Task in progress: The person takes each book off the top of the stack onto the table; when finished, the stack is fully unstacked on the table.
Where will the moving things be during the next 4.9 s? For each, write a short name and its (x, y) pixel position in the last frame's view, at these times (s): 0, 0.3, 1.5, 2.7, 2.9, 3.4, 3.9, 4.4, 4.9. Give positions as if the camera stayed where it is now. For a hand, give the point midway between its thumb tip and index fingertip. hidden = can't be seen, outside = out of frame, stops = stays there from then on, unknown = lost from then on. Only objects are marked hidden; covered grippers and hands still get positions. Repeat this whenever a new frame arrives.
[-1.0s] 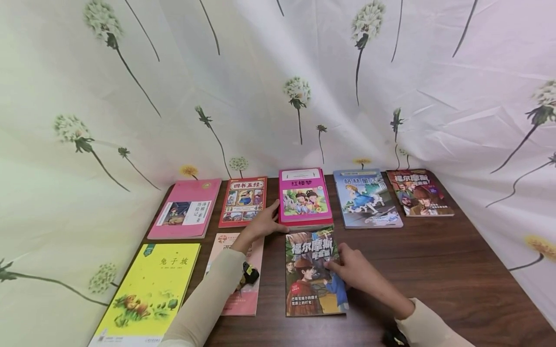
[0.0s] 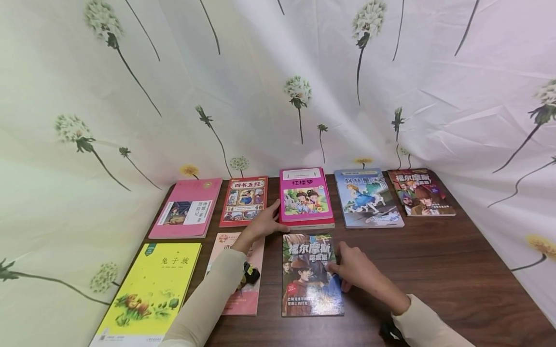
magenta Dream of the Red Chamber book: (305, 195) (305, 195) (305, 195) (306, 195) (305, 194) (306, 194) (308, 192) (310, 191) (316, 190)
right hand: (319, 262) (319, 262) (316, 212) (308, 189) (306, 193) (309, 195) (312, 195) (314, 193) (318, 184)

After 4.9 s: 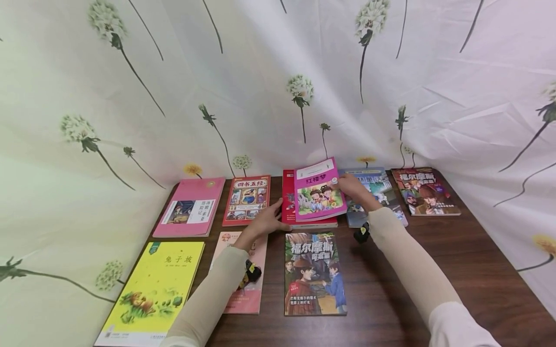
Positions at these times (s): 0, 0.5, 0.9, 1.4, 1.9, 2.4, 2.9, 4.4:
magenta Dream of the Red Chamber book: (319, 189) (322, 188) (326, 185) (333, 183) (343, 184) (359, 186) (376, 191) (404, 239)
right hand: (321, 183) (323, 181) (329, 178) (337, 176) (349, 178) (366, 179) (384, 184) (413, 229)

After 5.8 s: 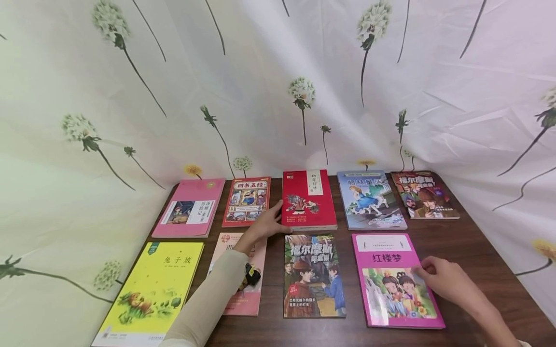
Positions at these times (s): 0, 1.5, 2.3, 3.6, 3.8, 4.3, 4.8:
right hand: (406, 267) (384, 236) (334, 195) (312, 198) (313, 198) stops

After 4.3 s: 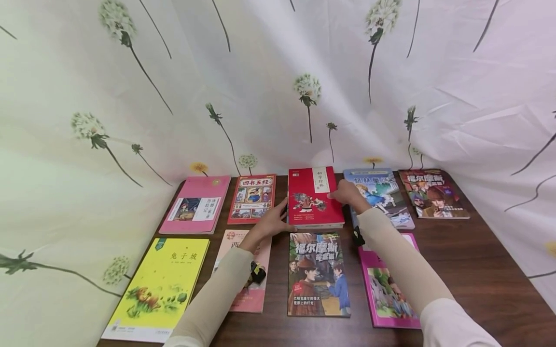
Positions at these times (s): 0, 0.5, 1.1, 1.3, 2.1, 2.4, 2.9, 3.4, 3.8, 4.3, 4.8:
red book with white title strip: (314, 195) (315, 194) (318, 194) (318, 194) (318, 189) (321, 188) (333, 185) (353, 186) (372, 185) (392, 187) hidden
right hand: (320, 195) (322, 194) (324, 191) (321, 191) (319, 180) (325, 178) (338, 177) (358, 176) (377, 178) (400, 180) unknown

